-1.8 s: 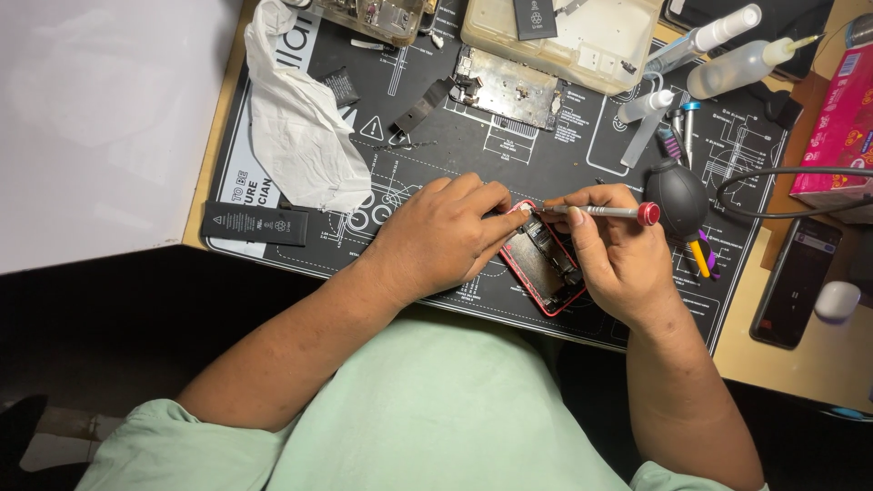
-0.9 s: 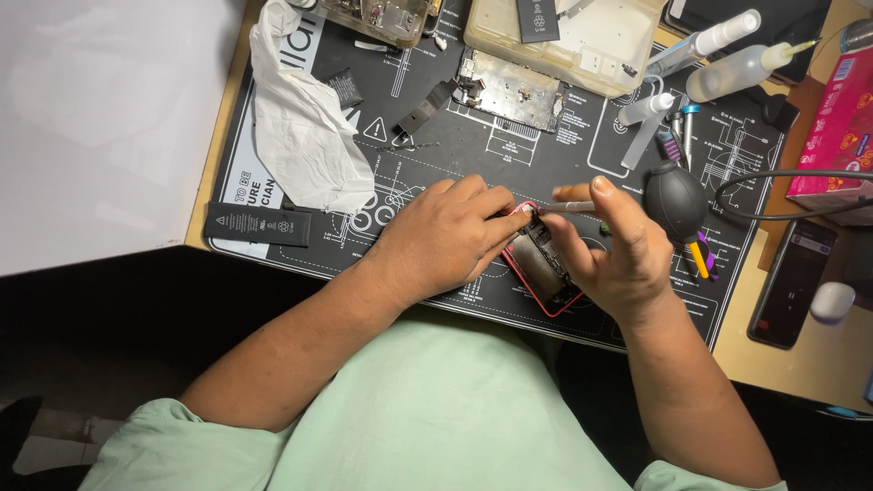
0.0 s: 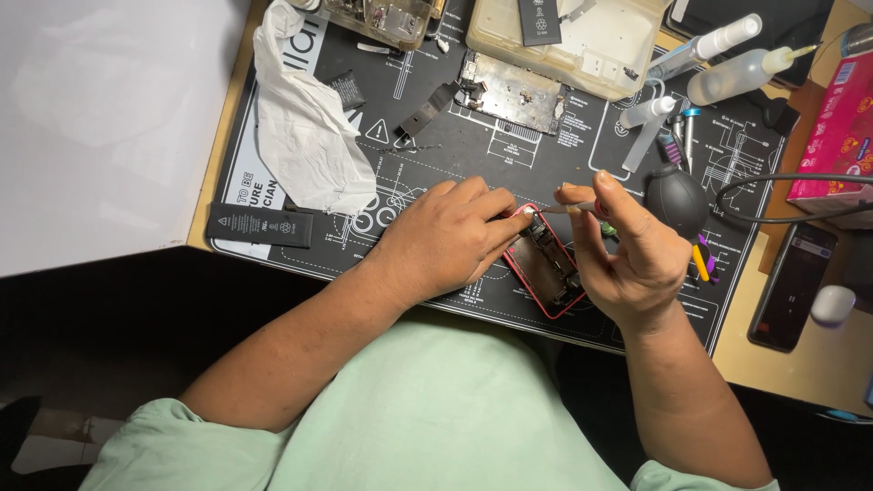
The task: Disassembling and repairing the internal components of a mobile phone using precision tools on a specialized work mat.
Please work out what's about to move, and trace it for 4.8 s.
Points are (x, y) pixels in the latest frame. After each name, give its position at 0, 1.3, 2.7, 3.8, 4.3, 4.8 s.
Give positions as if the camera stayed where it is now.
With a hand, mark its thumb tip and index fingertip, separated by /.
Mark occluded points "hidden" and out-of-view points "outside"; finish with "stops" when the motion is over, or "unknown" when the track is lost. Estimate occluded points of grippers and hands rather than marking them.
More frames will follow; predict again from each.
silver screwdriver with red cap: (576, 207) (583, 209) (621, 200) (568, 88) (587, 156) (563, 184)
left hand: (516, 232)/(522, 222) (515, 231)/(523, 222) (514, 220)/(521, 214) (466, 166)/(471, 151) (492, 174)/(479, 162) (485, 181)/(484, 183)
right hand: (578, 209)/(593, 174) (579, 212)/(606, 173) (599, 211)/(692, 159) (553, 95)/(602, 54) (565, 166)/(635, 127) (545, 197)/(607, 162)

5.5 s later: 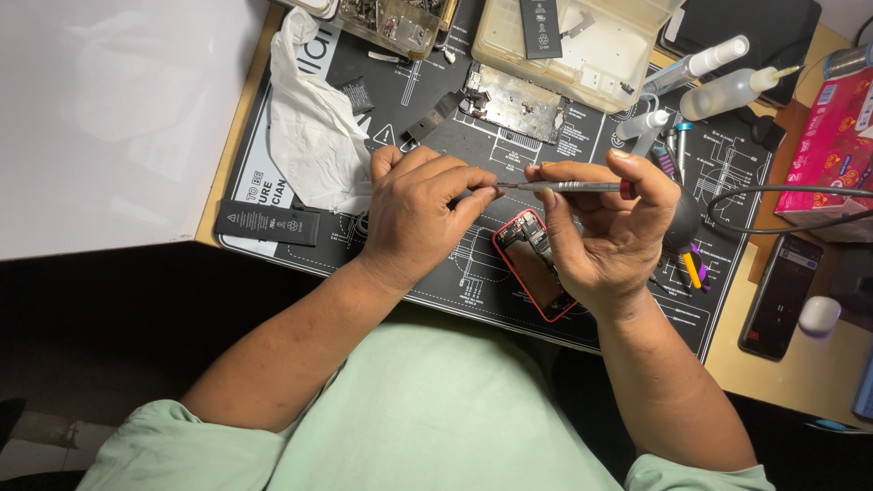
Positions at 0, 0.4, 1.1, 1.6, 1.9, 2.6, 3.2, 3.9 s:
silver screwdriver with red cap: (567, 187) (568, 186) (567, 188) (604, 197) (611, 215) (601, 214) (575, 218) (574, 208)
left hand: (491, 186)/(488, 190) (493, 186)/(488, 188) (492, 188)/(487, 190) (505, 200)/(497, 197) (506, 221)/(518, 223) (511, 226)/(523, 218) stops
right hand: (549, 199)/(611, 165) (549, 198)/(613, 163) (546, 198)/(610, 162) (588, 206)/(658, 177) (594, 220)/(659, 189) (583, 222)/(652, 185) (564, 219)/(592, 191) (581, 203)/(590, 165)

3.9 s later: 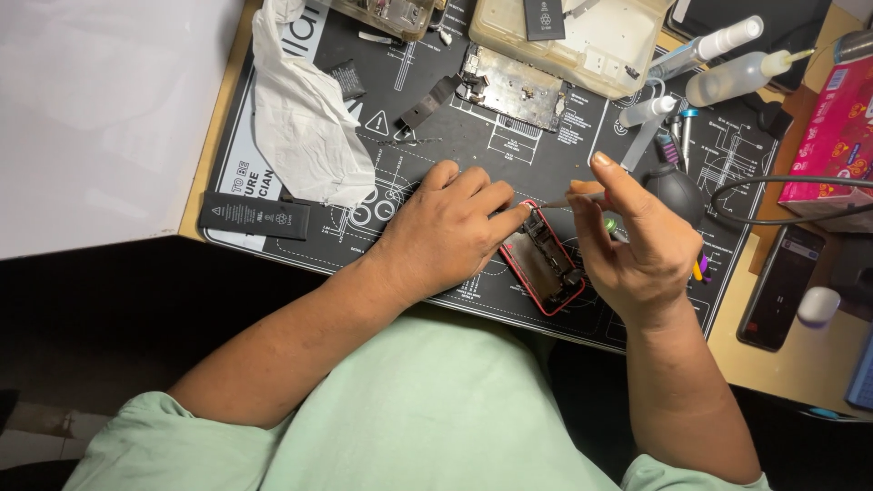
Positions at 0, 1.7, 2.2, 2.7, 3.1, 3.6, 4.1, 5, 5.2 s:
red opened phone chassis: (542, 258) (528, 243) (528, 243) (526, 231) (509, 237) (497, 240) (490, 229) stops
silver screwdriver with red cap: (577, 202) (600, 215) (600, 215) (600, 215) (600, 215) (585, 213) (597, 183) hidden hidden
left hand: (511, 219)/(522, 212) (509, 202)/(517, 184) (492, 195)/(506, 183) (561, 324)/(585, 270) (555, 334)/(585, 262) (497, 276)/(523, 208) (487, 259)/(517, 194) stops
right hand: (584, 195)/(595, 156) (682, 490)/(610, 438) outside (695, 180)/(686, 161) (719, 319)/(718, 296) (592, 225)/(599, 214) (590, 188)/(596, 175) (545, 95)/(546, 95) (553, 137)/(555, 138)

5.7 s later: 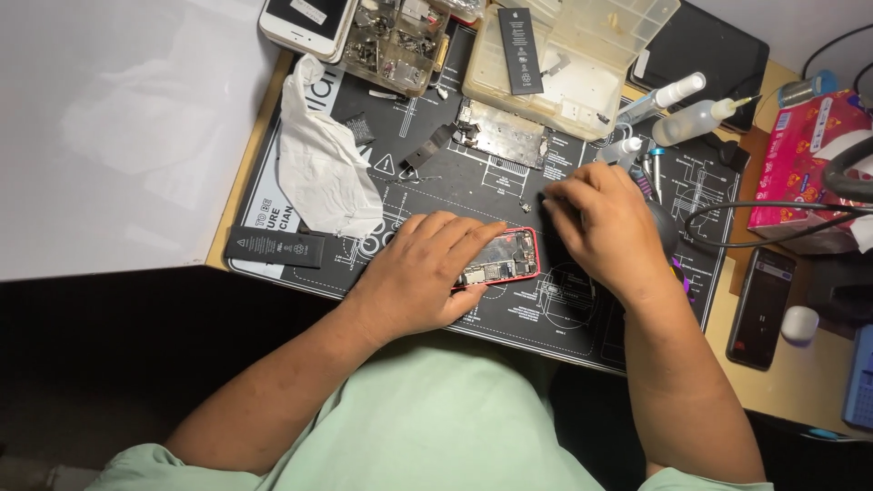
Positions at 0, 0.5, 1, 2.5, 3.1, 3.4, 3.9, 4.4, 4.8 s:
red opened phone chassis: (484, 259) (485, 260) (484, 260) (490, 267) (500, 280) stops
left hand: (480, 286)/(502, 225) (480, 287)/(503, 220) (481, 288)/(505, 221) (505, 315)/(505, 219) (481, 285)/(497, 246) (488, 288)/(504, 257) (524, 236)/(533, 211) (528, 150)/(553, 139) (527, 164)/(555, 153)
right hand: (550, 204)/(551, 194) (537, 215)/(541, 210) (546, 213)/(549, 203) (563, 212)/(566, 209) (538, 208)/(542, 204) (525, 205)/(536, 199) (541, 194)/(542, 194) (523, 230)/(523, 223) (508, 229)/(528, 222)

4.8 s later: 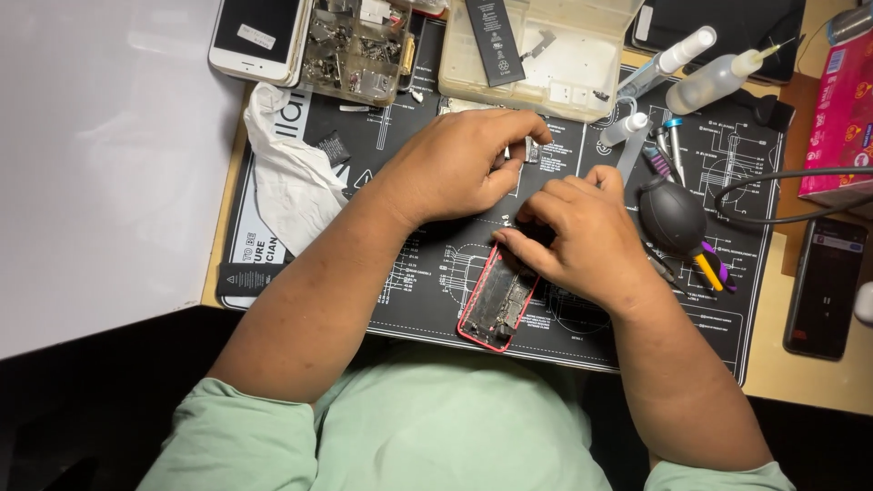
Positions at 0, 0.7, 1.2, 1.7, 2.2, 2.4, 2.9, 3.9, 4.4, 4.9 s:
tiny metal phone component: (506, 220) (539, 204) (564, 191) (566, 200) (569, 206) (568, 205) (558, 199) (556, 205) (542, 205) (545, 208)
left hand: (511, 161)/(541, 145) (507, 166)/(544, 143) (532, 204)/(553, 174) (552, 197)/(567, 181) (558, 198)/(558, 193) (551, 199)/(554, 192) (538, 191)/(540, 187) (540, 193)/(537, 188) (538, 197)/(528, 197) (541, 200)/(532, 206)
right hand: (502, 233)/(524, 223) (526, 210)/(538, 214) (569, 173)/(560, 189) (567, 177)/(553, 193) (565, 179)/(551, 197) (567, 176)/(552, 196) (574, 177)/(553, 188) (567, 181)/(560, 198) (541, 211)/(547, 188) (545, 203)/(552, 187)

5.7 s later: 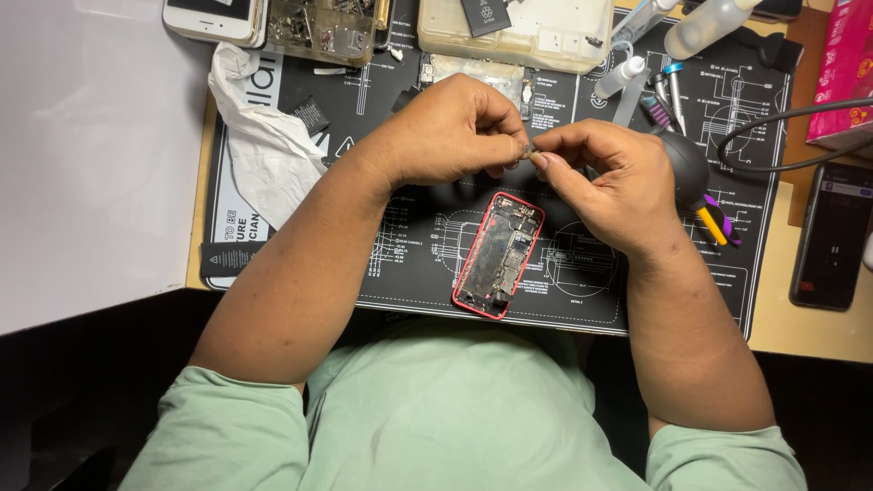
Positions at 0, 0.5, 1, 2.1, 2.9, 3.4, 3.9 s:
tiny metal phone component: (529, 151) (533, 156) (536, 164) hidden (546, 134) (543, 147) (531, 156)
left hand: (515, 153)/(516, 167) (518, 150)/(522, 165) (531, 125)/(513, 148) (516, 120)/(507, 125) (531, 160)/(537, 128) (531, 152)/(550, 112) (518, 158)/(551, 112)
right hand: (538, 155)/(540, 148) (541, 154)/(545, 155) (553, 165)/(554, 170) (538, 166)/(554, 167) (556, 133)/(555, 156) (557, 139)/(548, 154) (541, 155)/(544, 161)

